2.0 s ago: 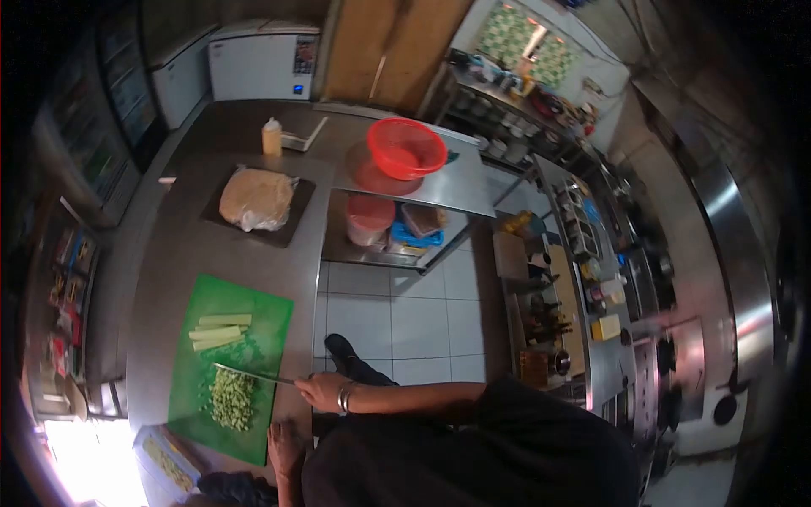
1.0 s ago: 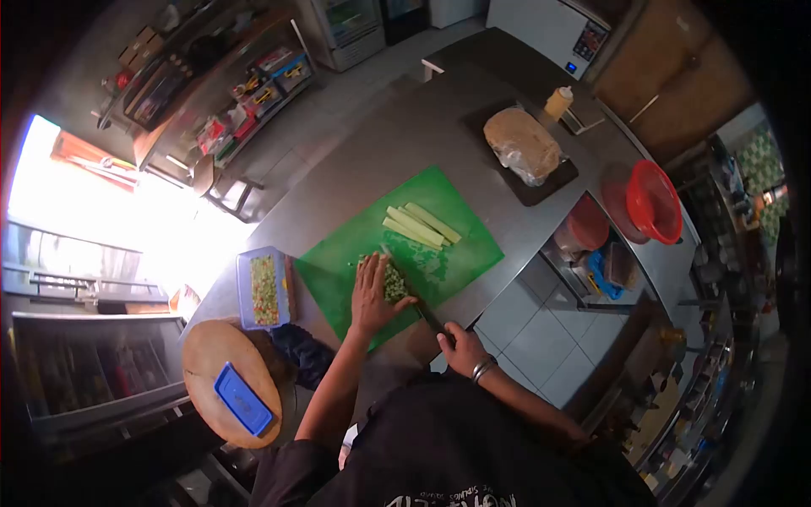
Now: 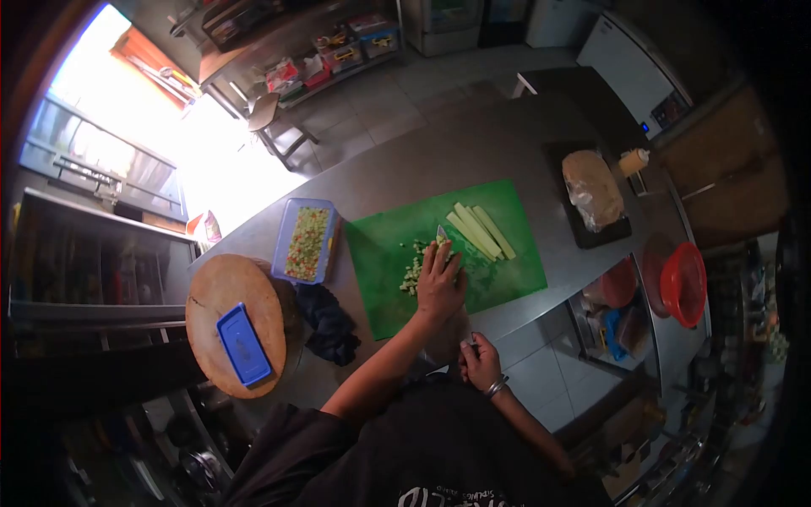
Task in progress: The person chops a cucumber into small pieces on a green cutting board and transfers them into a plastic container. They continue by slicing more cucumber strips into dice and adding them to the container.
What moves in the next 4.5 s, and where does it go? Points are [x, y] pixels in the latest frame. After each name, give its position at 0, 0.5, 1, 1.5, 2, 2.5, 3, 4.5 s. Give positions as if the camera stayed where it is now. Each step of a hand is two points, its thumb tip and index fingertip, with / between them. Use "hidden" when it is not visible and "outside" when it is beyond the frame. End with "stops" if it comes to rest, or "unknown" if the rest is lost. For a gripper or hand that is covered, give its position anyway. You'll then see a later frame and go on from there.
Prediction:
large chef's knife: [461, 317] [345, 275] [414, 280] [451, 261] [471, 292] [439, 325] [373, 298] [461, 308]
pile of diced cucumber: [428, 265] [423, 281] [423, 281] [423, 281] [423, 281] [430, 281] [354, 259] [310, 235]
left hand: [459, 267]/[458, 249] [329, 226]/[320, 211] [310, 217]/[306, 219] [303, 222]/[300, 226] [422, 271]/[400, 241] [448, 274]/[426, 251] [356, 235]/[346, 218] [424, 298]/[416, 276]
right hand: [460, 338]/[461, 344] [355, 298]/[359, 302] [440, 319]/[442, 317] [482, 286]/[486, 277] [485, 322]/[487, 328] [444, 340]/[449, 345] [378, 315]/[386, 323] [473, 337]/[475, 346]

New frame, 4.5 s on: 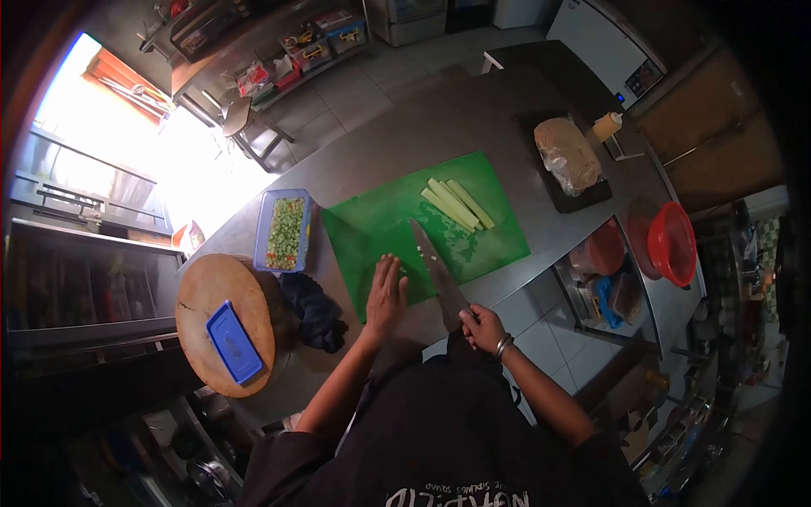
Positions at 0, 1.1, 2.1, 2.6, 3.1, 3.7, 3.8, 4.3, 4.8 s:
large chef's knife: [444, 281] [378, 276] [528, 262] [527, 246] [530, 246] [517, 236] [516, 228] [473, 261] [439, 258]
cucumber strip: [447, 210] [447, 210] [447, 210] [447, 210] [447, 210] [449, 217] [446, 219] [374, 196] [415, 263]
left hand: [405, 274]/[395, 254] [270, 209]/[267, 197] [272, 209]/[273, 209] [286, 208]/[277, 198] [440, 208]/[453, 196] [454, 212]/[463, 205] [451, 212]/[460, 205] [383, 200]/[377, 194] [395, 261]/[384, 255]
right hand: [459, 310]/[463, 319] [411, 312]/[418, 320] [531, 301]/[530, 306] [533, 291]/[531, 300] [533, 290]/[533, 300] [523, 278]/[525, 290] [522, 273]/[524, 285] [496, 291]/[501, 296] [471, 285]/[477, 284]

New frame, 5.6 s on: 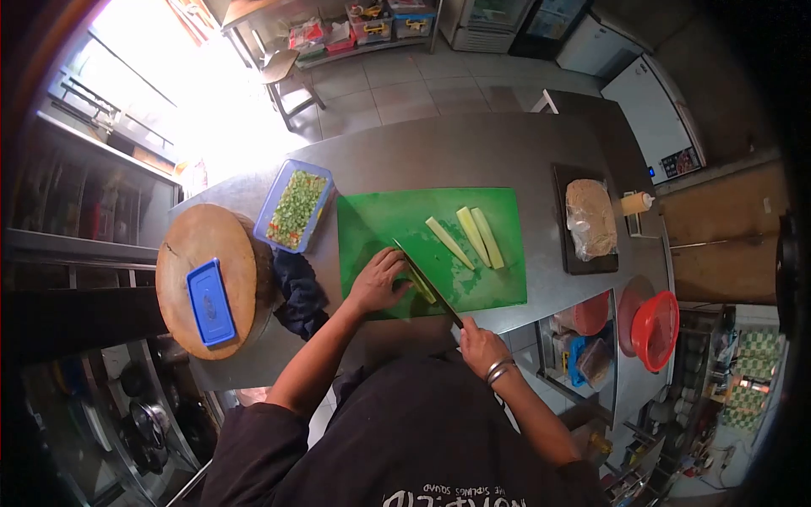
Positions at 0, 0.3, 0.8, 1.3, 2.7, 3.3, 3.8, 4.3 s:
large chef's knife: [433, 290] [429, 284] [425, 283] [417, 274] [409, 295] [436, 276] [430, 269] [435, 282]
cucumber strip: [419, 281] [419, 283] [418, 285] [413, 280] hidden hidden [435, 255] [435, 255]
cucumber strip: [450, 242] [450, 242] [450, 242] [450, 242] [450, 242] [432, 235] [414, 261] [421, 271]
left hand: [408, 281]/[408, 262] [408, 281]/[408, 262] [407, 282]/[405, 263] [406, 282]/[405, 263] [430, 256]/[434, 245] [430, 240]/[444, 234] [408, 270]/[413, 256] [411, 265]/[412, 253]
right hand: [462, 328]/[469, 323] [453, 323]/[460, 318] [451, 319]/[458, 313] [439, 311]/[445, 305] [431, 318]/[435, 313] [450, 305]/[453, 299] [452, 308]/[457, 304] [456, 320]/[462, 315]

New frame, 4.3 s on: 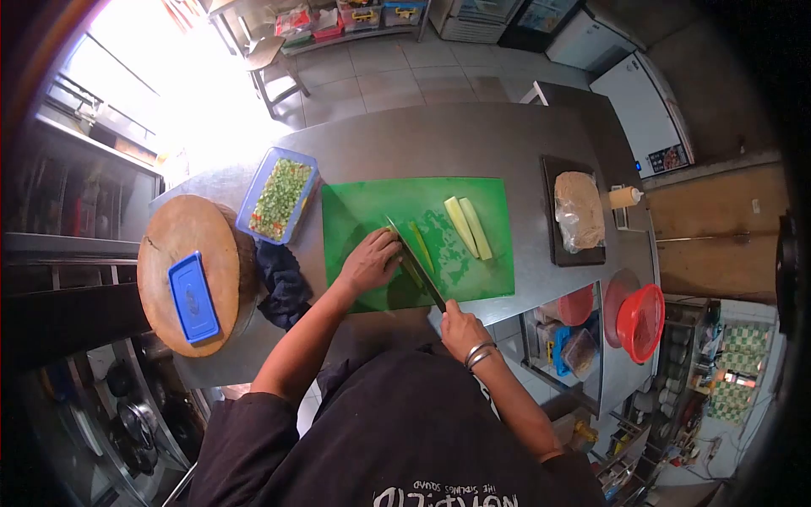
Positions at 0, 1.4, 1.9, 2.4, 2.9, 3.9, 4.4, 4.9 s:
large chef's knife: [423, 274] [409, 259] [403, 248] [418, 265] [427, 265] [428, 293] [430, 292] [420, 318]
left hand: [399, 256]/[400, 244] [394, 256]/[394, 251] [395, 257]/[396, 251] [401, 259]/[402, 247] [411, 261]/[420, 258] [436, 220]/[430, 208] [404, 249]/[407, 223] [447, 231]/[461, 212]
right hand: [444, 312]/[450, 307] [431, 296]/[437, 291] [419, 288]/[426, 282] [440, 302]/[448, 289] [438, 302]/[446, 289] [444, 322]/[449, 310] [445, 322]/[452, 310] [442, 340]/[443, 325]

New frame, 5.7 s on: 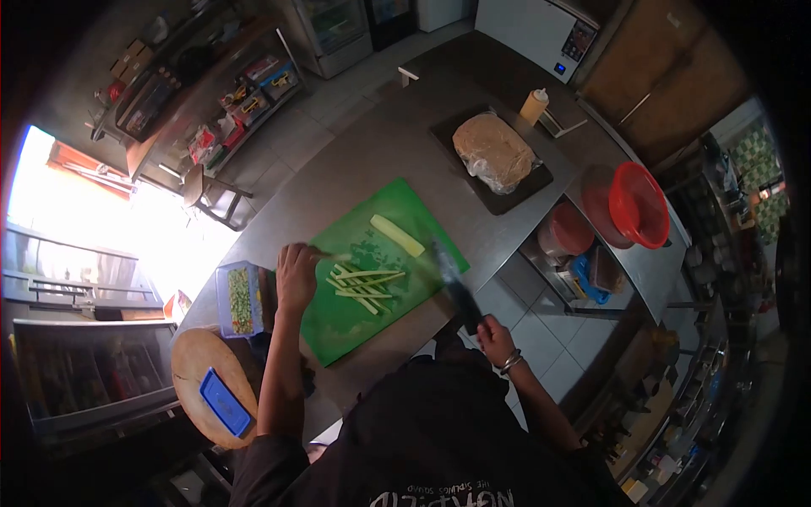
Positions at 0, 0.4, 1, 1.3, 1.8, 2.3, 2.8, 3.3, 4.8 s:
large chef's knife: [457, 290] [525, 296] [374, 303] [354, 317] [349, 311] [353, 318] [344, 314] [338, 311] [349, 301]
cucumber strip: [324, 256] [336, 320] [344, 313] [348, 313] [344, 313] [345, 315] [344, 315] [340, 313] [349, 299]
left hand: [316, 259]/[320, 252] [323, 330]/[325, 320] [339, 320]/[332, 310] [339, 320]/[332, 308] [338, 321]/[330, 309] [335, 321]/[328, 311] [335, 322]/[328, 313] [331, 321]/[328, 314] [334, 311]/[332, 303]
right hand: [472, 325]/[477, 328] [522, 317]/[523, 326] [400, 325]/[408, 323] [386, 338]/[392, 333] [376, 331]/[384, 327] [381, 338]/[388, 333] [372, 333]/[380, 329] [365, 330]/[372, 326] [379, 319]/[387, 310]

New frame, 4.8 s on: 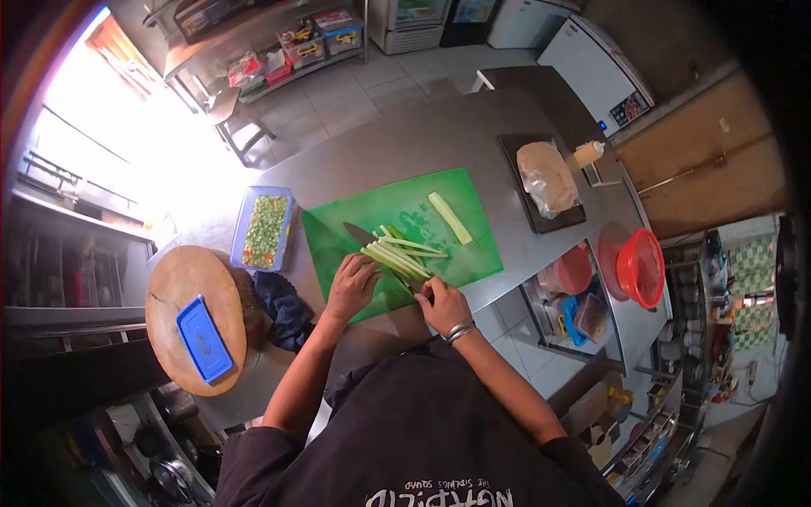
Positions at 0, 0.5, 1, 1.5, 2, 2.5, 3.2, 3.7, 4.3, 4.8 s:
large chef's knife: [393, 265] [405, 280] [476, 277] [530, 259] [524, 361] [400, 288] [384, 280] [372, 272] [379, 282] [378, 266]
cucumber strip: [450, 218] [450, 218] [450, 218] [444, 229] [344, 280] [356, 280] [372, 278] stops
left hand: [376, 271]/[379, 262] [391, 261]/[398, 259] [446, 211]/[452, 202] [445, 229]/[460, 231] [346, 297]/[357, 284] [359, 299]/[356, 283] [369, 286]/[361, 266] [366, 286]/[359, 266] stops
right hand: [419, 292]/[429, 285] [421, 301]/[429, 292] [497, 312]/[505, 299] [527, 293]/[535, 285] [519, 387]/[522, 381] [424, 310]/[427, 305] [414, 308]/[422, 307] [400, 302]/[408, 300] [406, 309]/[413, 305] [401, 293]/[408, 289]

